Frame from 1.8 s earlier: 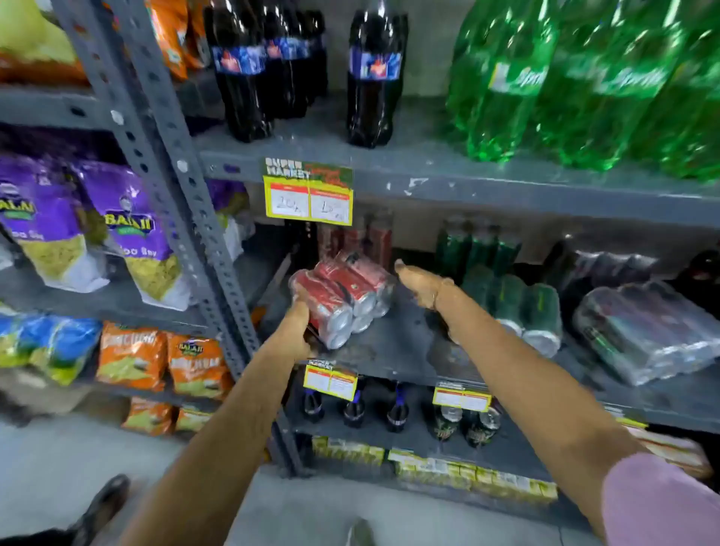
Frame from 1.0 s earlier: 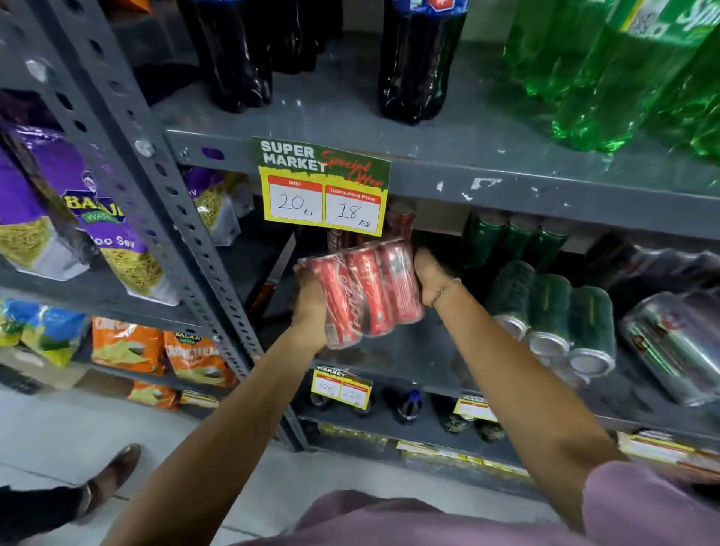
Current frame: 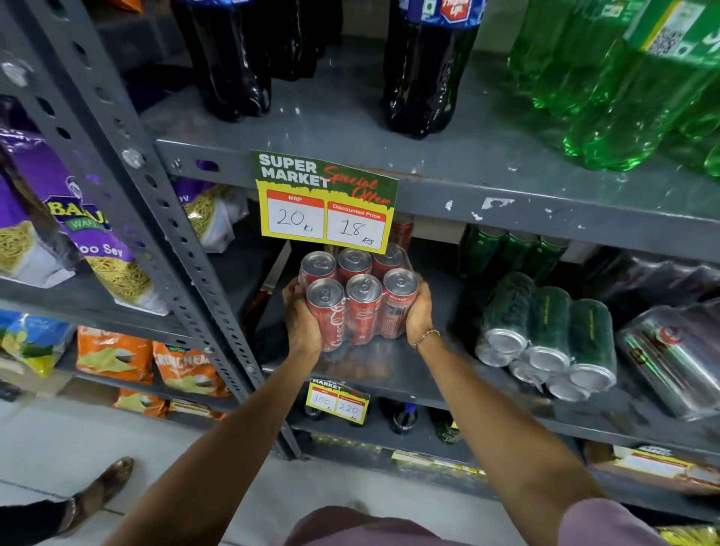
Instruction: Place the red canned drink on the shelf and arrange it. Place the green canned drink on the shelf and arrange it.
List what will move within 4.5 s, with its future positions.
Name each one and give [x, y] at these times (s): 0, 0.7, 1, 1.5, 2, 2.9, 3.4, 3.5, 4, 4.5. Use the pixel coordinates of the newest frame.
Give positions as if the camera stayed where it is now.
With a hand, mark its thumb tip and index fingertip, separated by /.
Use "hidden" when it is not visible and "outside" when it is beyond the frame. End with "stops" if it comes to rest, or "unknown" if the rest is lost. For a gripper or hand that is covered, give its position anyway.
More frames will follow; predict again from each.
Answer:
red Coca-Cola can six-pack: [359, 295] [353, 293] [361, 294] [367, 299] [363, 297] [341, 295] stops
green Sprite can six-pack: [547, 337] [547, 337] [547, 337] [547, 337] [547, 337] [547, 337] [533, 332] [530, 328] [509, 315] [514, 324]
left hand: [298, 280]/[311, 282] [330, 302]/[297, 290] [398, 341]/[334, 296] [308, 297]/[313, 293] [300, 277]/[334, 288] [499, 307]/[494, 311] [489, 304]/[506, 325] [481, 303]/[504, 320] [448, 309]/[454, 304] [460, 327]/[454, 313]
right hand: [411, 276]/[392, 278] [421, 286]/[395, 289] [431, 310]/[391, 311] [439, 318]/[423, 319] [421, 289]/[385, 292] [644, 356]/[628, 358] [602, 328]/[575, 336] [595, 328]/[575, 335] [581, 293]/[539, 299] [583, 287]/[540, 292]

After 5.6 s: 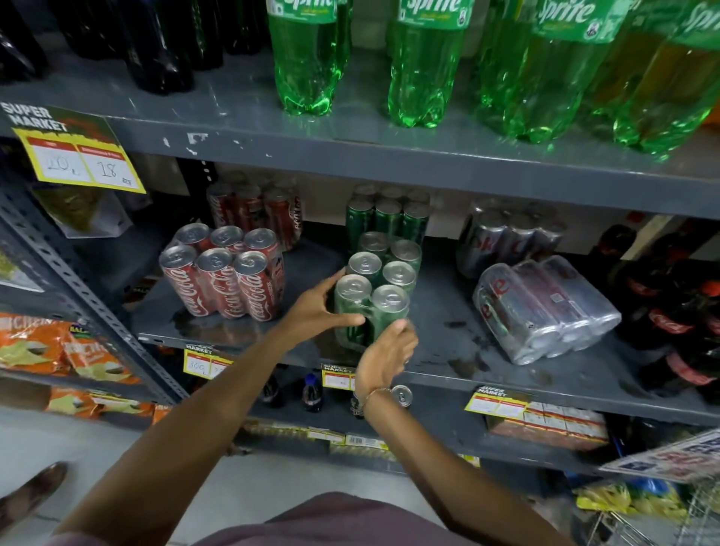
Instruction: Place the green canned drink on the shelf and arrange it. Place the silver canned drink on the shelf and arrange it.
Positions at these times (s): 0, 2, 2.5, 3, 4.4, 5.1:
silver Diet Coke can six-pack: [546, 307] [532, 307] [527, 310] [515, 297] [525, 309] [522, 305]
left hand: [368, 320]/[346, 274] [501, 284]/[494, 305] [489, 281]/[511, 293] [498, 274]/[516, 285] [471, 304]/[466, 293] [479, 283]/[502, 295]
right hand: [403, 322]/[400, 321] [598, 278]/[592, 296] [576, 280]/[560, 290] [566, 278]/[542, 281] [569, 339]/[541, 341] [594, 298]/[558, 295]

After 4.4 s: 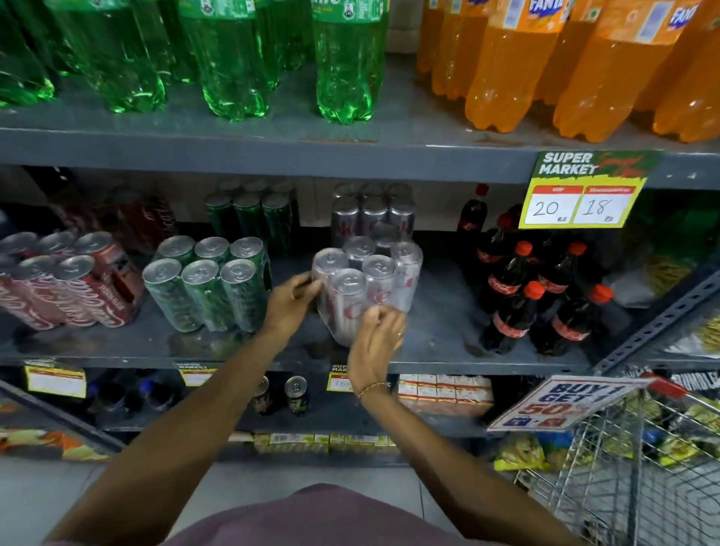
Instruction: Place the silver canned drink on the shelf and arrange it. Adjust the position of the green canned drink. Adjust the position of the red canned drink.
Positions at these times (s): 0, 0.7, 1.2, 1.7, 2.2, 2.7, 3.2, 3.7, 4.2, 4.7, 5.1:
green Sprite can six-pack: [209, 281] [209, 281] [209, 281] [209, 281] [209, 281] [209, 281] [225, 281] [223, 300] [214, 306] stops
silver Diet Coke can six-pack: [367, 286] [366, 282] [374, 288] [375, 310] stops
left hand: [317, 287]/[317, 277] [322, 265]/[341, 275] [328, 274]/[350, 282] [326, 291]/[347, 301] [318, 287]/[343, 292] [139, 247]/[147, 246] [175, 268]/[206, 276] [167, 288]/[202, 297] [100, 273]/[133, 272] outside/[20, 259] outside/[18, 276]
right hand: [377, 308]/[369, 314] [417, 268]/[400, 270] [431, 275]/[410, 274] [433, 301]/[412, 300] [450, 293]/[432, 288] [256, 245]/[250, 245] [283, 263]/[256, 271] [280, 280]/[256, 287] [273, 277]/[266, 279] [95, 247]/[108, 258] [79, 266]/[52, 281]

